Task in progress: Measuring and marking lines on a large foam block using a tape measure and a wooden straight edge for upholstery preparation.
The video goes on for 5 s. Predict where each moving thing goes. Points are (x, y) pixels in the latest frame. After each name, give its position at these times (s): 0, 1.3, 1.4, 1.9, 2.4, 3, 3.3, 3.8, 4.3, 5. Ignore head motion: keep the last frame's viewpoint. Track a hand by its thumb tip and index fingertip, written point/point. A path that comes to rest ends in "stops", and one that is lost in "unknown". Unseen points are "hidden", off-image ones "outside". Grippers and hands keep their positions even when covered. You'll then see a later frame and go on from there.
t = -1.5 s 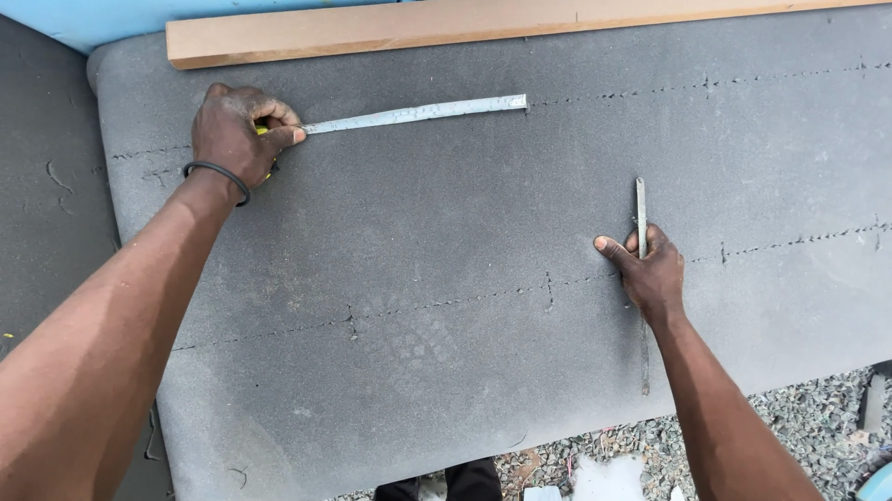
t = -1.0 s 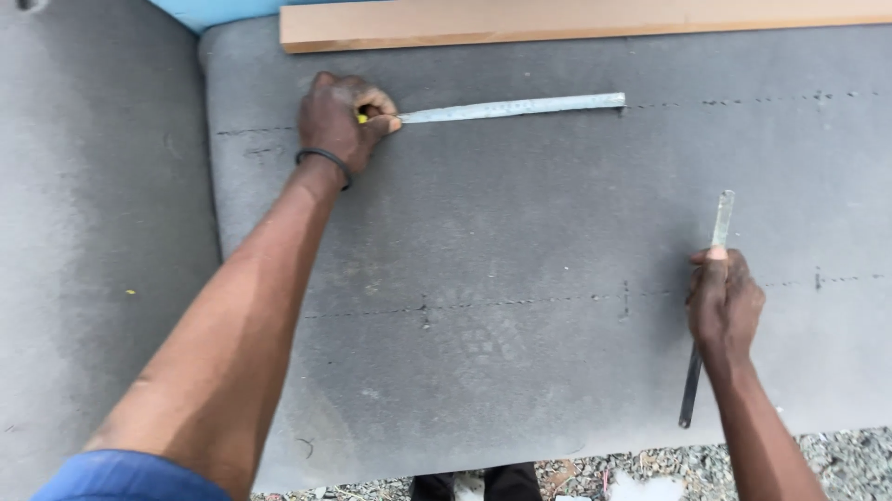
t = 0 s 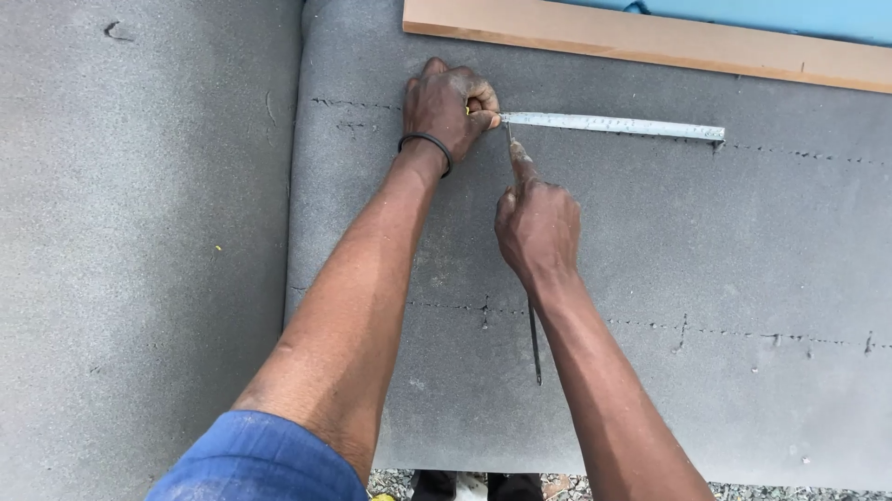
yellow tape measure: (583, 122) (597, 71) (598, 70) (597, 65) (556, 88) (402, 287) (444, 343) (456, 380) (430, 352) (373, 125)
thin metal hacksaw blade: (524, 257) (524, 263) (526, 268) (548, 301) (589, 381) (596, 388) (598, 385) (602, 394) (593, 389) (594, 395)
left hand: (502, 120)/(492, 117) (494, 101)/(493, 99) (496, 100)/(492, 100) (493, 96)/(482, 100) (494, 97)/(468, 104) (416, 344)/(420, 346) (456, 394)/(459, 390) (466, 405)/(487, 417) (442, 375)/(453, 380) (366, 161)/(365, 173)
right hand: (521, 193)/(518, 150) (522, 197)/(515, 153) (526, 203)/(519, 170) (535, 245)/(537, 222) (569, 342)/(579, 350) (573, 341)/(581, 351) (573, 344)/(588, 349) (578, 347)/(591, 365) (572, 344)/(584, 357) (569, 349)/(585, 349)

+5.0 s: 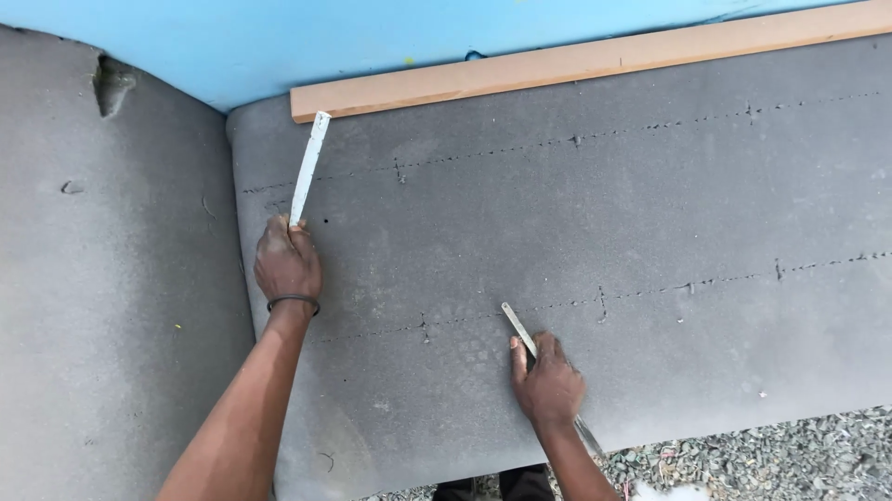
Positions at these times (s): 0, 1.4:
yellow tape measure: (301, 195) (295, 240)
long wooden straight edge: (613, 57) (638, 63)
left hand: (293, 225)/(296, 234) (339, 122)/(333, 87)

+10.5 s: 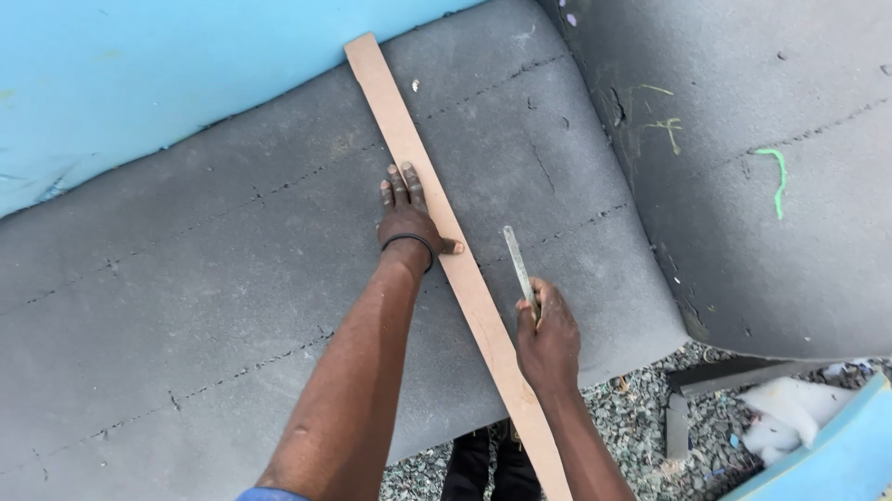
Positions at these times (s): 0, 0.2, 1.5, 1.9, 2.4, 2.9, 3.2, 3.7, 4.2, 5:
thin metal hacksaw blade: (538, 320) (523, 333) (427, 107) (427, 114) (491, 260) (543, 392) (567, 433) (592, 483) (575, 454) (552, 413)
right hand: (523, 304)/(527, 286) (513, 309)/(513, 282) (420, 104)/(416, 92) (427, 104)/(422, 97) (488, 262)/(483, 249) (545, 388)/(535, 355) (563, 441)/(554, 396) (583, 493)/(574, 446) (585, 471)/(582, 454) (538, 409)/(549, 397)

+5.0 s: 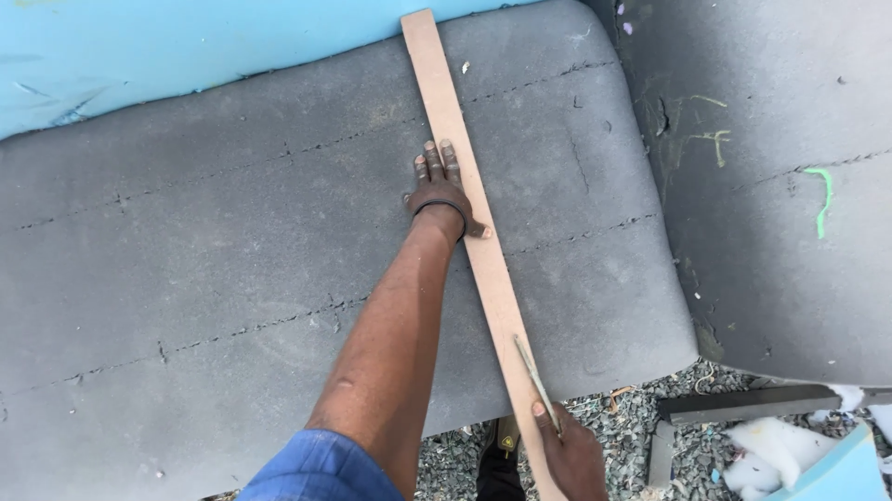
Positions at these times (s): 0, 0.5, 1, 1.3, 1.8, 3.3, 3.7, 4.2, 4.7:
thin metal hacksaw blade: (552, 415) (525, 457) (455, 470) (413, 466) (385, 460) (403, 454) (391, 459) (399, 465) (406, 471)
long wooden straight edge: (488, 264) (461, 297) (375, 328) (346, 321) (315, 311) (329, 302) (319, 297) (322, 315) (328, 306)
left hand: (490, 232)/(443, 141) (466, 250)/(399, 182) (363, 284)/(286, 220) (341, 277)/(270, 206) (317, 246)/(246, 186) (296, 231)/(265, 190) (299, 234)/(268, 193) (308, 233)/(273, 194) (299, 232)/(270, 193)
right hand: (541, 408)/(549, 399) (511, 455)/(521, 462) (443, 465)/(451, 473) (399, 469)/(422, 464) (382, 464)/(389, 458) (392, 452)/(404, 464) (376, 457)/(398, 459) unknown

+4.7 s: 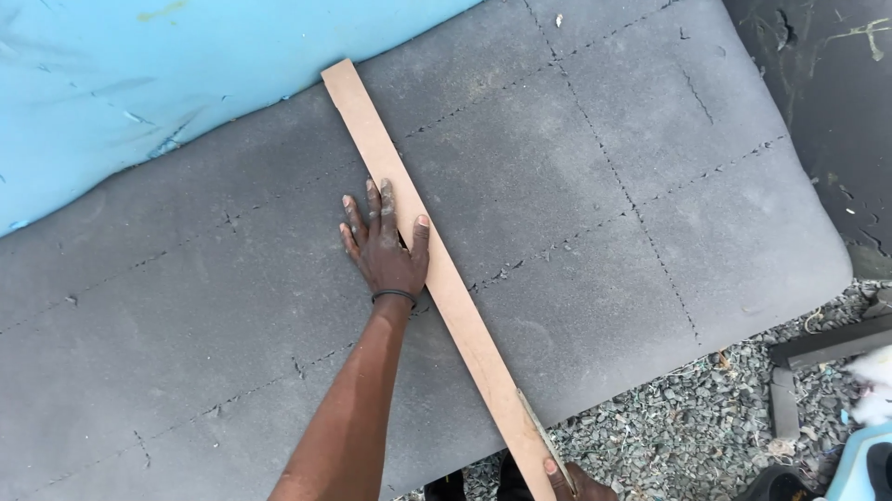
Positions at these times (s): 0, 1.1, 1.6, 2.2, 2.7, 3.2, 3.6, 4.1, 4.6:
thin metal hacksaw blade: (555, 456) (552, 458) (549, 450) (537, 376) (413, 145) (401, 122) (403, 117) (442, 197) (521, 382)
long wooden straight edge: (450, 295) (443, 286) (448, 292) (449, 295) (445, 287) (443, 279) stops
right hand: (549, 459)/(555, 489) (542, 456)/(554, 457) (540, 449)/(540, 476) (545, 384)/(547, 371) (400, 147)/(400, 125) (390, 121)/(386, 99) (389, 118)/(387, 98) (414, 183)/(417, 174) (528, 382)/(507, 340)

